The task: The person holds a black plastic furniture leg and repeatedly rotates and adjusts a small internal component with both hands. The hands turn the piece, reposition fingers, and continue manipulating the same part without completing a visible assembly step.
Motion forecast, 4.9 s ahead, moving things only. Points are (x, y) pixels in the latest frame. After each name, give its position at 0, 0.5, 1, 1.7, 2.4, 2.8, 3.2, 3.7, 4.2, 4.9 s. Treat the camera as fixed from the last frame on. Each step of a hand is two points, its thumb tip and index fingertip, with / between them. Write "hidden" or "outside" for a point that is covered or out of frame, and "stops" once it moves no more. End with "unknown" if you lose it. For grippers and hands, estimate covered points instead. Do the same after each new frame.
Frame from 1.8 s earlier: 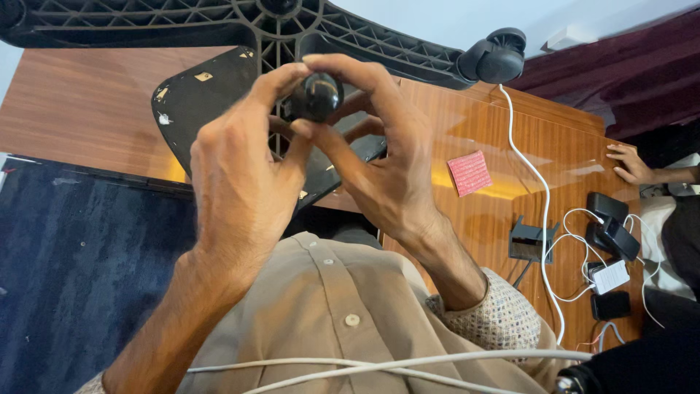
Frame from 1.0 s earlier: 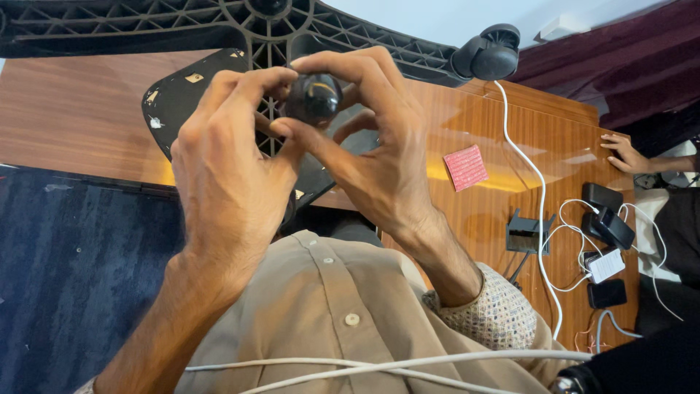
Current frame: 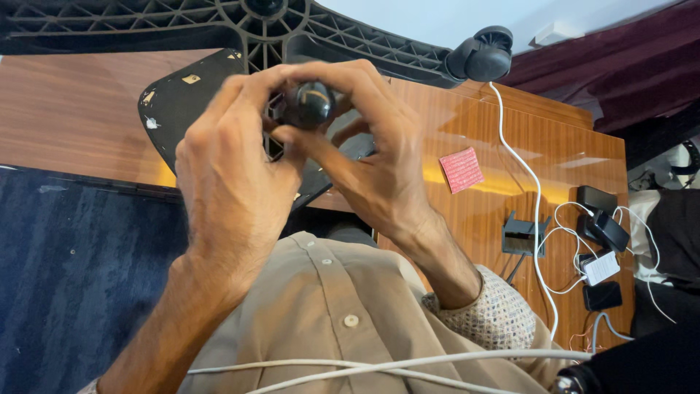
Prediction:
black-handled screwdriver: (310, 106) (301, 105) (296, 96) (308, 111) (316, 92) (313, 104) (300, 96) (292, 100) (289, 91) (295, 89)
right hand: (276, 131)/(293, 67) (277, 137)/(296, 76) (280, 134)/(299, 61) (270, 138)/(292, 78) (286, 129)/(300, 59) (276, 133)/(302, 76) (275, 130)/(296, 63) (274, 137)/(287, 65) (276, 129)/(284, 50) (268, 128)/(294, 66)

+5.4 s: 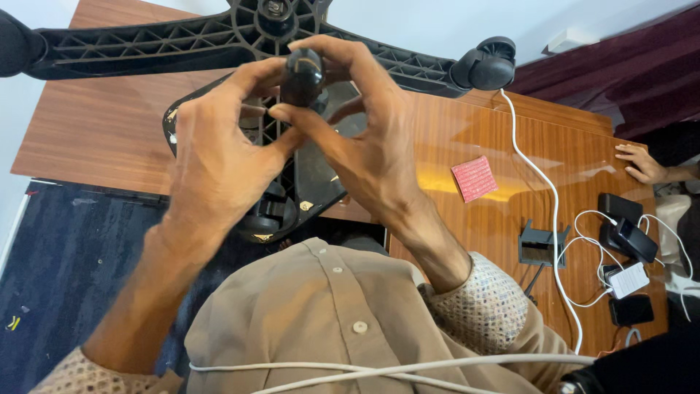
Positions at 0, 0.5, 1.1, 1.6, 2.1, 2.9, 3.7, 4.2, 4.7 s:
black-handled screwdriver: (303, 78) (301, 87) (309, 85) (303, 101) (290, 104) (289, 81) (286, 64) (282, 61) (282, 79)
left hand: (304, 125)/(286, 65) (295, 120)/(290, 60) (301, 115)/(282, 55) (303, 119)/(280, 56) (291, 121)/(271, 66) (289, 103)/(278, 65) (289, 104)/(281, 58) (289, 104)/(282, 64) (286, 112)/(285, 67)
right hand: (274, 114)/(299, 50) (279, 124)/(296, 63) (284, 118)/(300, 55) (288, 129)/(297, 72) (281, 135)/(294, 78) (262, 115)/(281, 58) (265, 104)/(290, 36) (277, 108)/(293, 38) (271, 125)/(283, 48)

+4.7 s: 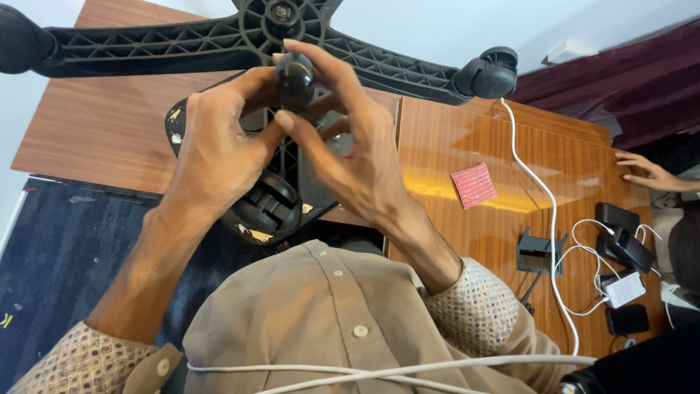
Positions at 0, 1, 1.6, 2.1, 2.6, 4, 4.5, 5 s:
black-handled screwdriver: (294, 82) (306, 84) (302, 80) (313, 87) (318, 107) (297, 112) (286, 108) (283, 116)
left hand: (296, 115)/(297, 71) (298, 111)/(297, 69) (301, 115)/(304, 67) (307, 113)/(304, 70) (296, 120)/(295, 74) (270, 118)/(278, 84) (269, 121)/(274, 83) (268, 125)/(275, 90)
right hand: (283, 127)/(297, 52) (276, 114)/(299, 61) (287, 119)/(309, 44) (280, 117)/(317, 58) (272, 119)/(301, 83) (264, 133)/(284, 87) (258, 134)/(277, 77) (256, 134)/(278, 80)

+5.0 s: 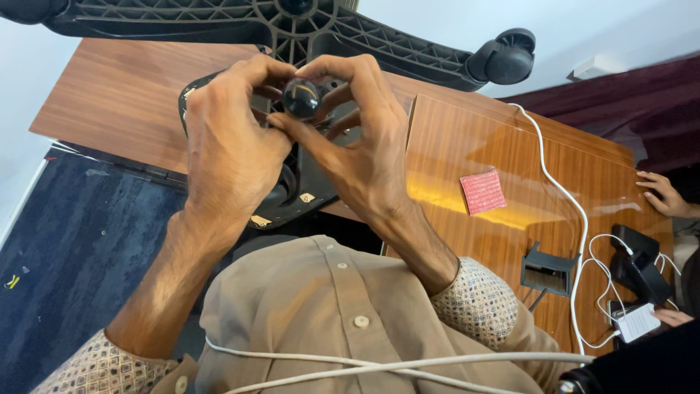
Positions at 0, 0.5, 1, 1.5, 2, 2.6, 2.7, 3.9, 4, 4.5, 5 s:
black-handled screwdriver: (301, 98) (300, 102) (292, 90) (287, 85) (290, 71) (285, 75) (287, 87) (298, 85) (294, 84) (291, 78) (281, 62)
left hand: (286, 108)/(295, 72) (295, 117)/(302, 68) (294, 107)/(295, 52) (290, 107)/(297, 59) (289, 102)/(294, 54) (286, 95)/(294, 48) (292, 99)/(291, 37) (292, 96)/(301, 50) (283, 95)/(297, 54) (282, 80)/(294, 58) (279, 77)/(294, 56)
right hand: (274, 115)/(299, 61) (280, 121)/(298, 74) (274, 116)/(290, 53) (277, 113)/(286, 53) (285, 109)/(290, 35) (276, 114)/(289, 53) (270, 113)/(286, 57) (281, 108)/(293, 56) (280, 110)/(291, 56) (265, 102)/(285, 48) (271, 93)/(286, 38)

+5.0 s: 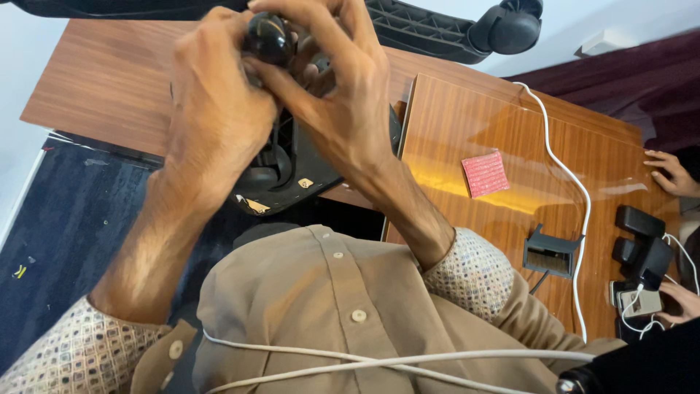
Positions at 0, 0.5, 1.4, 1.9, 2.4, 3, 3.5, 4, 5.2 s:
black-handled screwdriver: (269, 39) (271, 49) (271, 48) (281, 47) (290, 59) (285, 47) (292, 50) (299, 56) (301, 48)
left hand: (268, 57)/(282, 33) (273, 64)/(288, 17) (274, 65)/(277, 23) (267, 70)/(285, 16) (280, 78)/(298, 26) (274, 65)/(280, 8) (286, 71)/(288, 19) (281, 67)/(289, 17) (283, 65)/(285, 11)
right hand: (260, 73)/(273, 12) (254, 77)/(272, 12) (251, 81)/(272, 9) (261, 90)/(297, 20) (256, 86)/(298, 17) (257, 79)/(282, 10) (265, 75)/(296, 17) (261, 79)/(300, 26) (266, 68)/(303, 10)

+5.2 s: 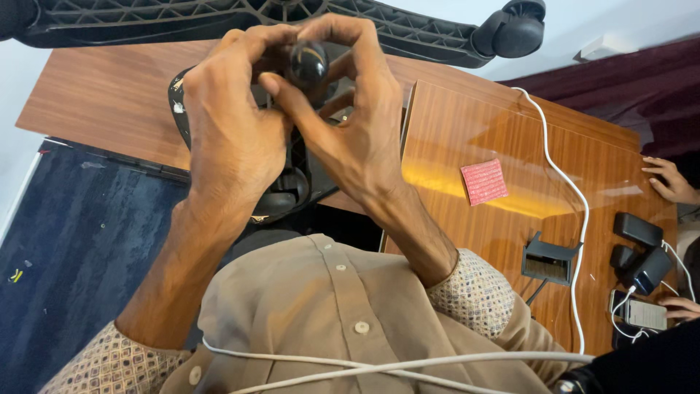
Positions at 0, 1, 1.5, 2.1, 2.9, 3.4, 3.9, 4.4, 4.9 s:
black-handled screwdriver: (307, 66) (303, 78) (293, 80) (299, 76) (294, 49) (294, 44) (301, 42) (292, 54) (290, 46)
left hand: (290, 81)/(293, 30) (282, 92)/(297, 32) (287, 95)/(292, 24) (286, 88)/(297, 35) (296, 78)/(285, 7) (294, 79)/(288, 16) (297, 76)/(296, 25) (296, 78)/(285, 33) (297, 64)/(286, 17)
right hand: (274, 85)/(310, 31) (265, 99)/(298, 45) (273, 105)/(295, 36) (264, 99)/(298, 37) (287, 93)/(303, 20) (286, 85)/(306, 18) (291, 86)/(310, 15) (282, 88)/(298, 24) (290, 79)/(298, 26)

